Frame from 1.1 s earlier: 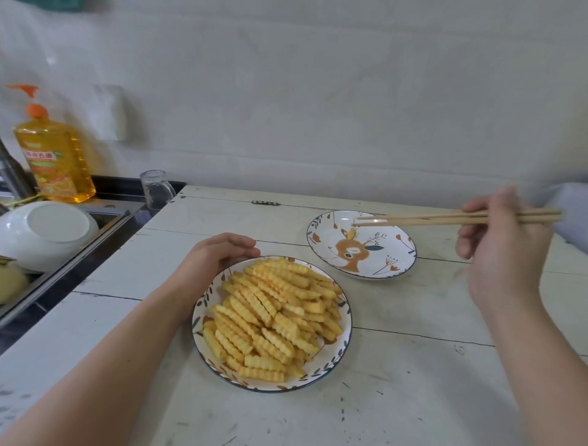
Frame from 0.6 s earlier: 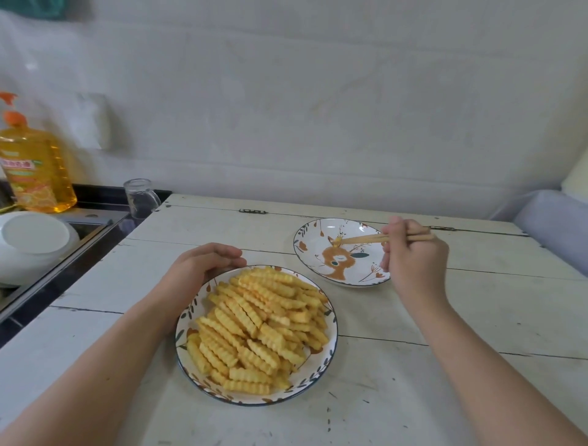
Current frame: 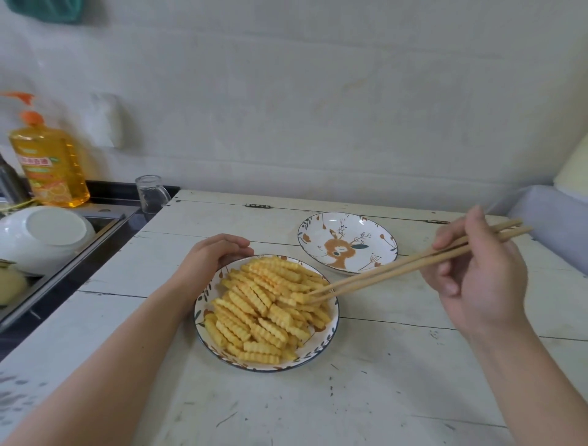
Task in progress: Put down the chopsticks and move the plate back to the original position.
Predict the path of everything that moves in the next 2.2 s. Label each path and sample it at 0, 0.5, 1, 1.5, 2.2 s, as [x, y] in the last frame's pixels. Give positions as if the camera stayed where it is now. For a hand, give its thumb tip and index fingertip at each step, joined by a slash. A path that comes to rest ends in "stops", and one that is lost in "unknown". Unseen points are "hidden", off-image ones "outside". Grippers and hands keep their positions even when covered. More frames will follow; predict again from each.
wooden chopsticks: [418, 261] [442, 271] [432, 275] [422, 320] [504, 356]
leaf-rimmed plate of fries: [266, 313] [266, 313] [265, 309] [260, 279] [296, 250]
white plate with deer design: [347, 243] [347, 243] [347, 243] [359, 244] [400, 253]
left hand: [233, 249]/[247, 247] [207, 255]/[216, 258] [184, 307]/[195, 314] [196, 282]/[205, 298] [240, 256]/[253, 261]
right hand: [474, 208]/[447, 248] [481, 217]/[470, 252] [472, 221]/[475, 221] [412, 265]/[393, 263] [442, 281]/[442, 284]

